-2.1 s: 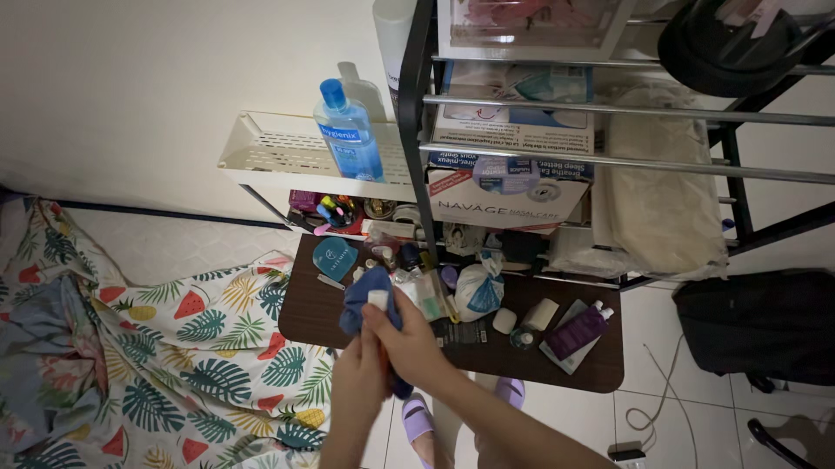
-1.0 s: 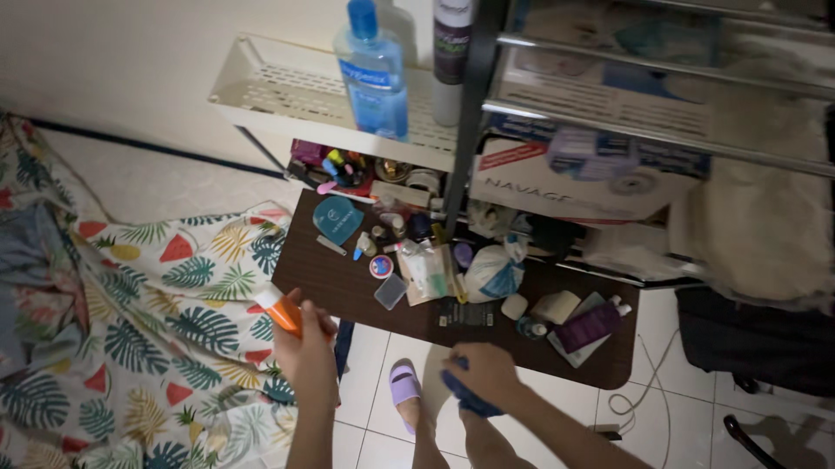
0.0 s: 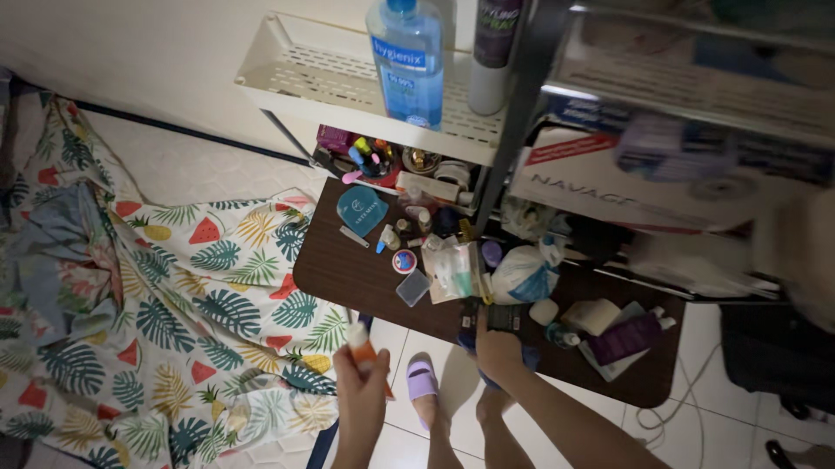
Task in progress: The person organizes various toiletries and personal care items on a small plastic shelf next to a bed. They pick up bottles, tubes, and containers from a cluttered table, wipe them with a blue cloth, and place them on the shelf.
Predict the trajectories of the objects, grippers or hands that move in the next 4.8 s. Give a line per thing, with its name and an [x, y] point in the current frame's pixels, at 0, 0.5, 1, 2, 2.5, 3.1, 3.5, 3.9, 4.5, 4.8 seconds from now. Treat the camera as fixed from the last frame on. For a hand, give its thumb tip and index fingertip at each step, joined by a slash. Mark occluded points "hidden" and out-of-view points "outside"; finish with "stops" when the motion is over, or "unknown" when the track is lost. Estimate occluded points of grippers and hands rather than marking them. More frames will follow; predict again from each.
blue cloth: [497, 357] [479, 385] [490, 342] [473, 251] [418, 361] [438, 367] [463, 275] [484, 200] [440, 288] [377, 222]
orange tube with white cap: [367, 357] [356, 385] [374, 310] [330, 270] [286, 247] [307, 245] [346, 210] [371, 230] [311, 268] [258, 173]
black spouted pouch: [493, 317] [463, 351] [430, 352] [411, 325] [369, 280] [401, 274] [388, 148] [399, 169] [353, 252] [291, 175]
left hand: [383, 354]/[363, 347] [374, 366]/[365, 359] [421, 308]/[399, 314] [381, 251]/[383, 245] [329, 211]/[319, 219] [352, 214]/[340, 197] [403, 186]/[400, 182] [410, 216]/[397, 205] [356, 260]/[347, 245] [284, 166]/[290, 165]
right hand: [474, 356]/[486, 310] [464, 359]/[471, 358] [472, 289]/[462, 294] [492, 203]/[456, 209] [393, 348]/[400, 309] [401, 315]/[404, 289] [419, 208]/[444, 212] [475, 224]/[490, 168] [391, 240]/[385, 216] [359, 183]/[349, 148]

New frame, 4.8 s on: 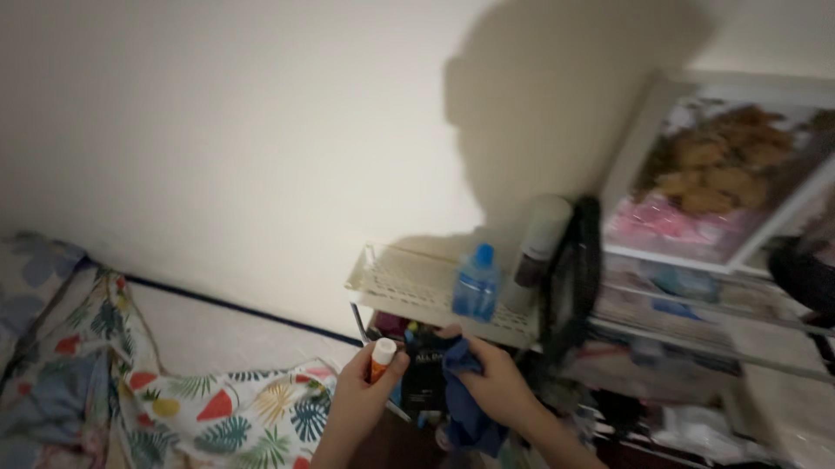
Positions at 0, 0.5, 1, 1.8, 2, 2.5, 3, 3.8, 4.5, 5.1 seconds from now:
blue cloth: [470, 401] [490, 368] [475, 365] [480, 350] [479, 371] [478, 363] [477, 319] [488, 339] stops
orange tube with white cap: [381, 362] [442, 263] [409, 240] [401, 257] [456, 262] [468, 259] [456, 269] [463, 266] [467, 273] [462, 260]
black spouted pouch: [425, 371] [474, 339] [460, 341] [475, 323] [477, 345] [482, 335] [490, 289] [492, 275] stops
blue Hygienix bottle: [476, 285] [474, 272] [427, 264] [408, 250] stops
left hand: [403, 358]/[400, 354] [465, 288]/[454, 254] [432, 274]/[425, 236] [406, 256]/[409, 248] [464, 271]/[459, 265] [479, 259]/[474, 251] [472, 272]/[461, 260] [478, 262]/[468, 254] [467, 279]/[464, 264] [459, 270]/[456, 247]
right hand: [455, 370]/[446, 344] [491, 340]/[496, 306] [477, 341]/[479, 314] [487, 324]/[495, 301] [487, 346]/[488, 319] [497, 343]/[508, 317] [497, 301]/[504, 277] [513, 320]/[522, 298] stops

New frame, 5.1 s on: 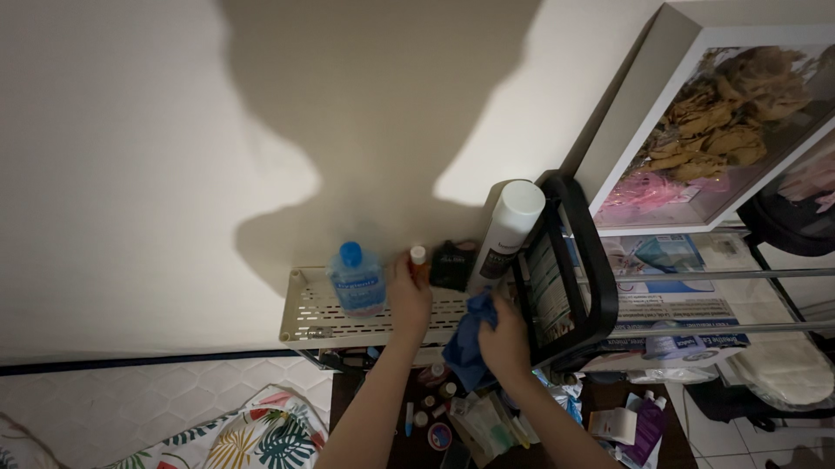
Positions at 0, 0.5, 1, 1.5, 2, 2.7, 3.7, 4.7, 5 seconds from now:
blue cloth: [468, 344] [454, 337] [454, 336] [529, 427] [674, 461] [681, 468] [774, 449] outside outside
orange tube with white cap: [419, 266] [420, 266] [424, 268] [407, 302] stops
purple and pale blue spouted pouches: [643, 429] [643, 429] [643, 429] [643, 429] [643, 429] [625, 401] [605, 418] outside outside
left hand: [419, 277]/[409, 252] [415, 280]/[409, 254] [426, 289]/[414, 255] [452, 331]/[433, 304] [626, 425]/[615, 407] [648, 430]/[610, 384] [653, 435]/[625, 417] outside outside
right hand: [486, 318]/[486, 289] [461, 302]/[461, 267] [461, 304]/[456, 276] [537, 406]/[522, 371] [679, 433]/[669, 416] [669, 436]/[659, 417] outside/[761, 430] [586, 467]/outside outside

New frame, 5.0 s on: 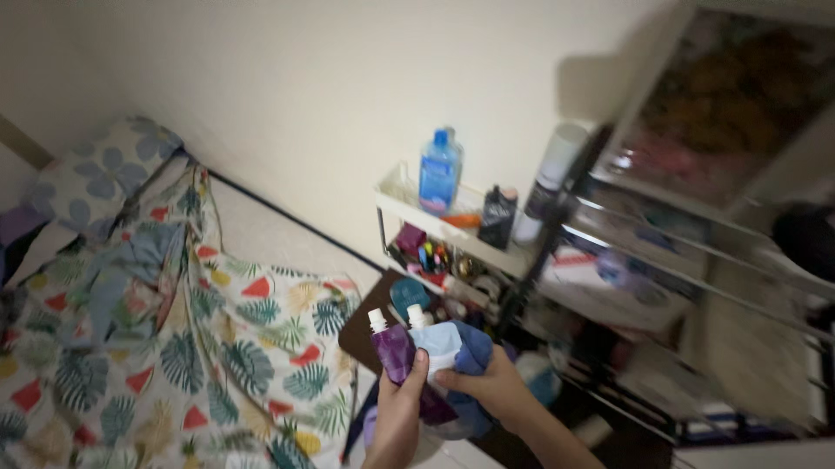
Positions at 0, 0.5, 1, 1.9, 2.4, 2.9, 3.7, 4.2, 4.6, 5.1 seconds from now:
blue cloth: [472, 358] [388, 223] [370, 185] [386, 184] [388, 186] [385, 189] [389, 205] [384, 193] [387, 193] [391, 197]
orange tube with white cap: [462, 220] [462, 220] [462, 220] [462, 220] [462, 220] [462, 219] [472, 206] [475, 190] stops
black spouted pouch: [497, 218] [497, 218] [489, 203] [433, 128] [407, 106] [351, 63] stops
purple and pale blue spouted pouches: [419, 362] [363, 219] [348, 184] [368, 182] [370, 183] [365, 186] [372, 199] [367, 189] stops
left hand: [421, 352]/[421, 343] [368, 201]/[370, 197] [355, 166]/[353, 165] [373, 166]/[374, 167] [376, 166]/[376, 167] [371, 170]/[373, 170] [376, 186]/[377, 187] [371, 173]/[372, 174] [373, 173]/[374, 174] [377, 177]/[379, 178]
right hand: [443, 377]/[444, 348] [421, 222]/[421, 224] [506, 196]/[517, 190] [511, 193]/[516, 193] [518, 196]/[528, 199] [488, 224]/[488, 216] [493, 203]/[494, 201] [487, 182]/[485, 179] stops

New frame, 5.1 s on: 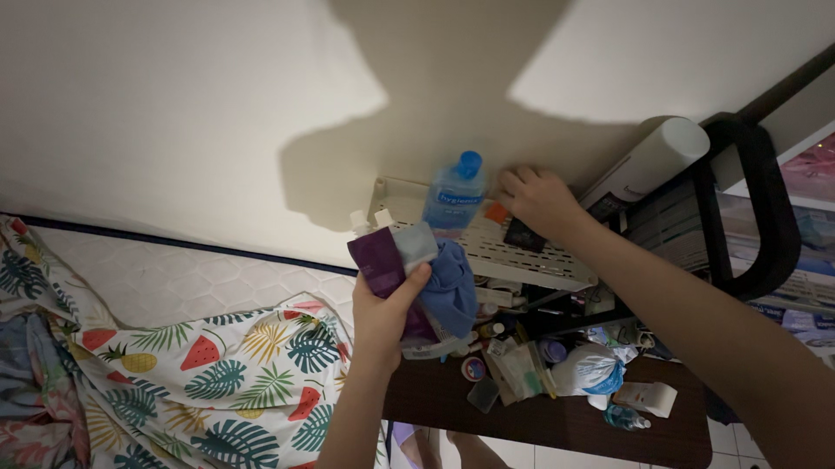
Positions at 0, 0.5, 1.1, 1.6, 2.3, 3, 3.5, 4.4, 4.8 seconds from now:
blue cloth: [451, 289] [453, 291] [458, 293] [452, 298] [464, 297] [432, 321] [446, 352] [448, 395] [445, 358]
black spouted pouch: [524, 233] [524, 233] [530, 215] [536, 203] [532, 210] [539, 214] stops
purple and pale blue spouted pouches: [395, 274] [397, 275] [403, 278] [397, 284] [410, 279] [390, 286] [380, 347] [419, 399] [426, 393]
left hand: [423, 269]/[406, 256] [425, 269]/[408, 254] [430, 273]/[411, 255] [424, 280]/[407, 264] [440, 277]/[423, 258] [402, 287]/[414, 278] [363, 340]/[365, 328] [384, 400]/[429, 354] [403, 381]/[392, 368]
right hand: [513, 202]/[503, 193] [513, 204]/[505, 196] [511, 241]/[515, 248] [522, 204]/[528, 222] [521, 215]/[524, 227] [436, 310]/[424, 280] [434, 379]/[429, 346] [473, 438]/[447, 377] [453, 387]/[441, 333]

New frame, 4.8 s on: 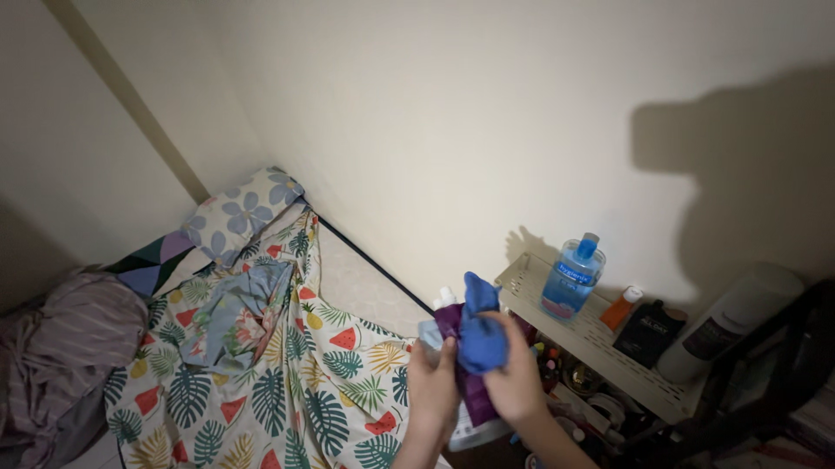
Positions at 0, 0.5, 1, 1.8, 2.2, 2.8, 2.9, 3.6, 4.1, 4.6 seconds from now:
blue cloth: [480, 328] [513, 333] [469, 297] [493, 265] [549, 291] [526, 314] [523, 321] [598, 393] [607, 386] [615, 384]
purple and pale blue spouted pouches: [459, 365] [460, 365] [452, 361] [505, 320] [554, 346] [647, 347] [644, 333] [638, 324] [643, 310] [633, 302]
left hand: [447, 338]/[446, 335] [455, 332]/[447, 327] [432, 330]/[452, 332] [509, 293]/[507, 291] [555, 308]/[552, 315] [529, 281]/[528, 272] [538, 290]/[535, 286] [618, 361]/[615, 357] [625, 351]/[644, 346] [626, 350]/[639, 344]
right hand: [475, 350]/[486, 313] [464, 339]/[462, 339] [447, 333]/[472, 288] [542, 297]/[536, 299] [571, 333]/[580, 321] [660, 340]/[686, 319] [655, 319]/[677, 297] [667, 320]/[676, 309] [669, 305]/[682, 298] [646, 281]/[664, 259]

